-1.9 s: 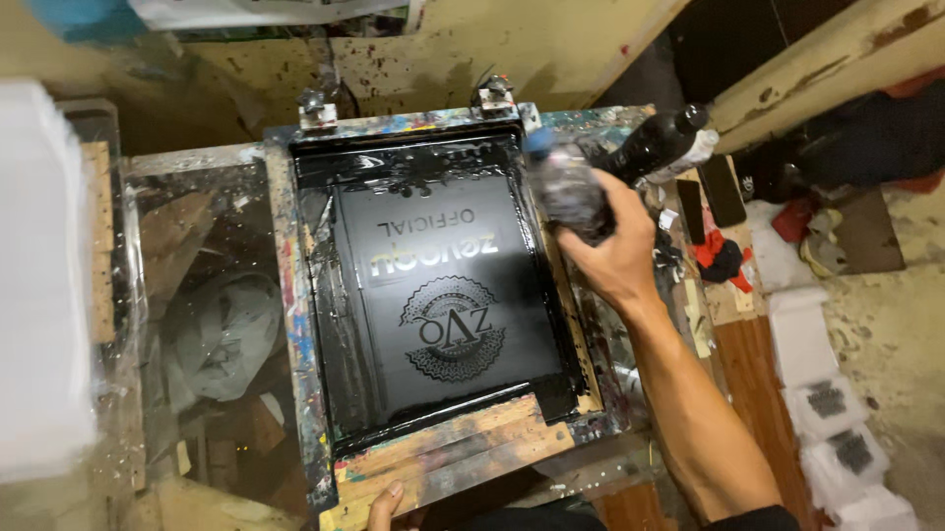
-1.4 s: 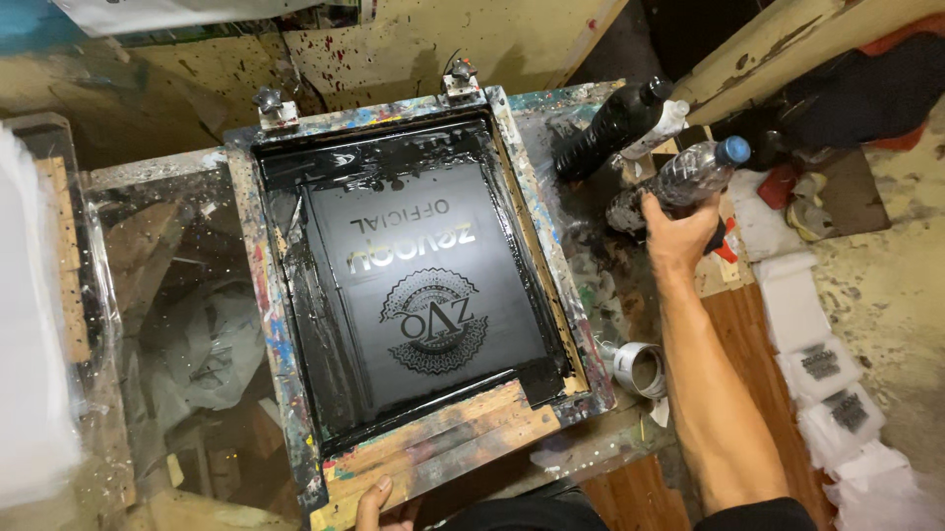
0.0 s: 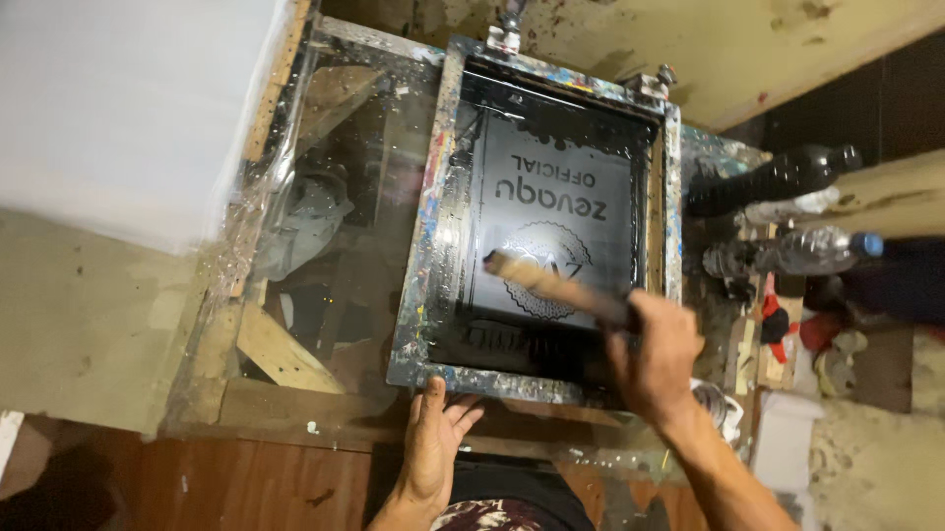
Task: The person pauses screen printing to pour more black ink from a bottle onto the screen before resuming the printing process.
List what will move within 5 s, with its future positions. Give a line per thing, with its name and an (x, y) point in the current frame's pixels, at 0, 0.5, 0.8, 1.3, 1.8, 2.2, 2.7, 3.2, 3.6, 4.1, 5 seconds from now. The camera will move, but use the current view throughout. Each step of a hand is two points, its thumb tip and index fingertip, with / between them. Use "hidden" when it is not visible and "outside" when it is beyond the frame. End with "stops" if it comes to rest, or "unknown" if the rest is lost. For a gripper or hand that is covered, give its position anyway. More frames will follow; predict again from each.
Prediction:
wooden squeegee: (579, 295) (594, 105) (580, 107) (575, 111) (575, 93) (585, 92) (582, 109) (585, 303) (577, 340) (569, 336) (567, 226)
left hand: (432, 392)/(449, 386) (434, 403)/(443, 423) (436, 409)/(442, 429) (441, 407)/(445, 429) (449, 405)/(448, 430) (450, 404)/(440, 436) (454, 403)/(448, 415) (455, 400)/(439, 431) (456, 399)/(439, 423) (455, 394)/(443, 413) (458, 392)/(454, 418)
right hand: (620, 334)/(631, 304) (624, 146)/(624, 113) (592, 129)/(593, 100) (593, 138)/(595, 106) (591, 120)/(591, 86) (604, 119)/(604, 90) (601, 137)/(602, 106) (620, 326)/(615, 291) (604, 367)/(599, 332) (591, 368)/(585, 333) (570, 251)/(572, 209)

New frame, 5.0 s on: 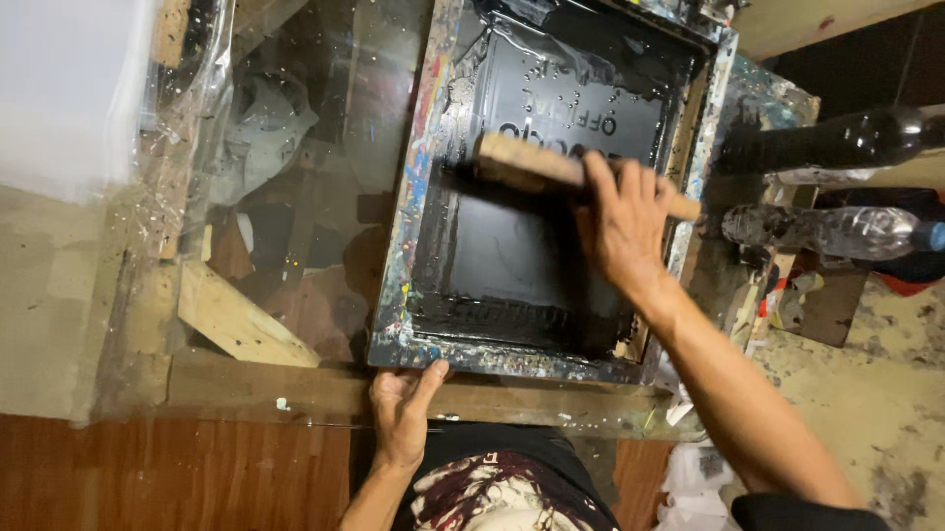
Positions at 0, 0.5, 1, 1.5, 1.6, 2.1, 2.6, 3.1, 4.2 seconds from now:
wooden squeegee: (582, 177) (614, 44) (688, 360) hidden hidden hidden hidden hidden (630, 37)
paint-stained screen printing frame: (554, 180) (552, 180) (644, 206) (714, 149) (718, 137) (717, 140) (693, 125) (683, 182) (565, 188)
clear plastic zip bag: hidden hidden hidden (540, 275) (543, 270) (543, 267) (455, 256) (18, 199) (69, 226)
left hand: (444, 371)/(439, 400) (446, 378)/(408, 426) (532, 510)/(499, 414) (447, 343)/(416, 312) (441, 329)/(424, 312) (480, 345)/(470, 321) (315, 358)/(321, 316) outside (461, 410)/(446, 384)
right hand: (582, 210)/(592, 159) (608, 103)/(627, 30) (743, 386)/(764, 360) (921, 291)/outside outside outside (905, 210)/(939, 198) (897, 275)/(893, 195) (629, 86)/(627, 23)

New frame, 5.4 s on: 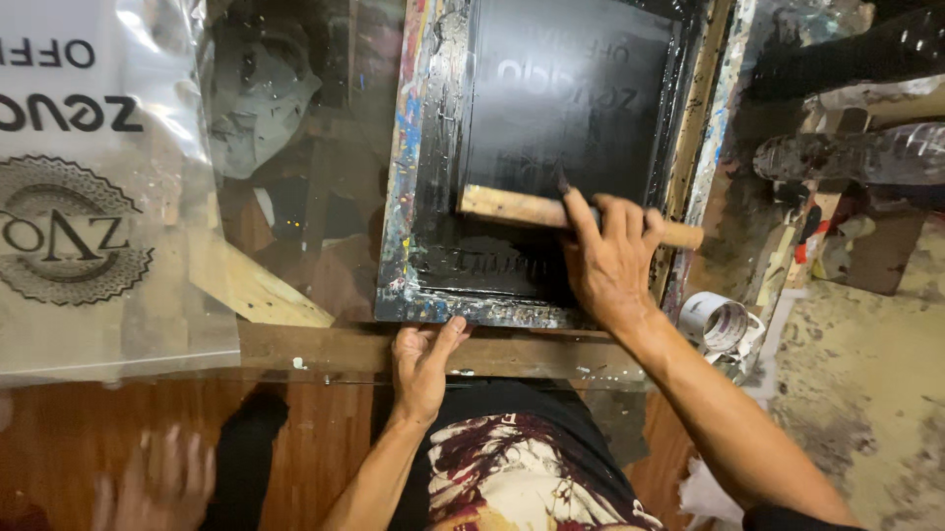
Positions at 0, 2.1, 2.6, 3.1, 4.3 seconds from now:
wooden squeegee: (576, 218) hidden hidden (857, 184) (576, 210)
paint-stained screen printing frame: (564, 133) hidden (700, 35) (649, 107) (560, 122)
clear plastic zip bag: hidden (538, 188) (501, 192) (170, 169) hidden
left hand: (462, 332)/(453, 321) (451, 280)/(436, 270) (367, 289)/(384, 256) (40, 358)/outside (451, 336)/(457, 345)

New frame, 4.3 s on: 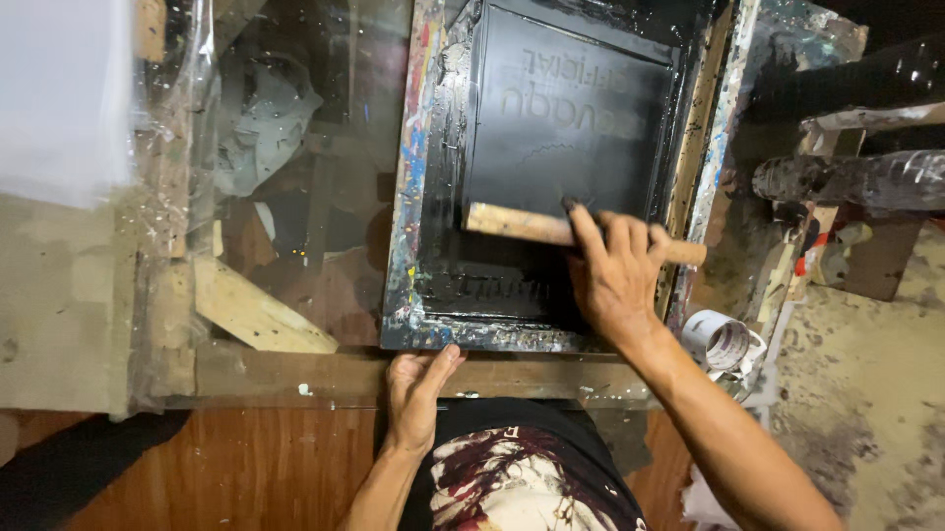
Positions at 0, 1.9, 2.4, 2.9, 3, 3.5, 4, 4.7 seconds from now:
wooden squeegee: (579, 236) hidden hidden hidden hidden (730, 321) (594, 296) (582, 182)
paint-stained screen printing frame: (561, 148) hidden hidden hidden (703, 130) (664, 191) (572, 161) (565, 150)
clear plastic zip bag: hidden (545, 236) (550, 231) (349, 356) (261, 308) (168, 372) stops
left hand: (455, 360)/(462, 369) (433, 293)/(428, 299) (472, 300)/(471, 287) (193, 339)/(157, 316) (94, 357)/(51, 343) (168, 427)/(107, 442) (457, 366)/(443, 378) (459, 352)/(464, 365)

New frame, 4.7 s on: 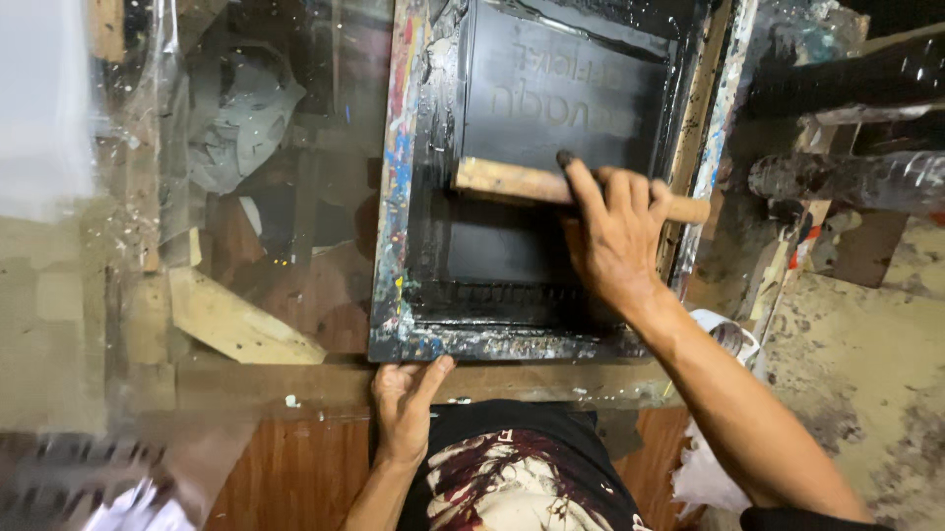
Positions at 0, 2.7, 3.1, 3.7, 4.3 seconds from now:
wooden squeegee: (576, 190) hidden hidden (661, 330) (570, 299)
paint-stained screen printing frame: (558, 155) hidden hidden (621, 205) (558, 162)
clear plastic zip bag: hidden (368, 296) (80, 218) (68, 302) (68, 302)
left hand: (450, 365)/(455, 377) (214, 373)/(175, 337) outside (516, 459)/(482, 437) (457, 363)/(444, 347)

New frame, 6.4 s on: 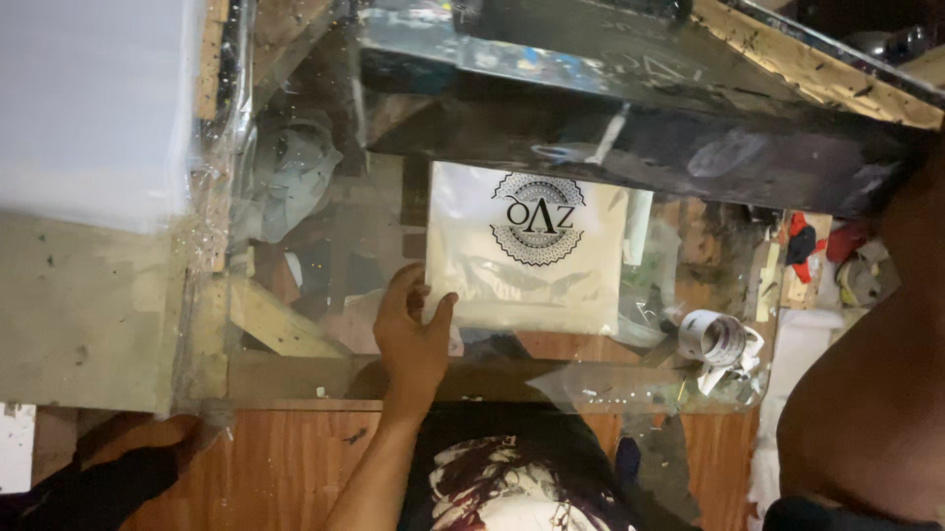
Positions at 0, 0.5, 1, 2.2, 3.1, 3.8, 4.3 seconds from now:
wooden squeegee: hidden hidden hidden (615, 238) (563, 149) (564, 250) (562, 105)
paint-stained screen printing frame: hidden hidden hidden (556, 160) (545, 172) (546, 175) (538, 180)
clear plastic zip bag: (526, 236) (520, 238) (512, 246) (172, 234) (172, 234) (172, 234) hidden
left hand: (453, 302)/(424, 279) (466, 301)/(455, 285) (412, 292)/(417, 268) (483, 388)/(453, 392) (470, 372)/(454, 374) (469, 355)/(454, 345) (464, 350)/(447, 381)

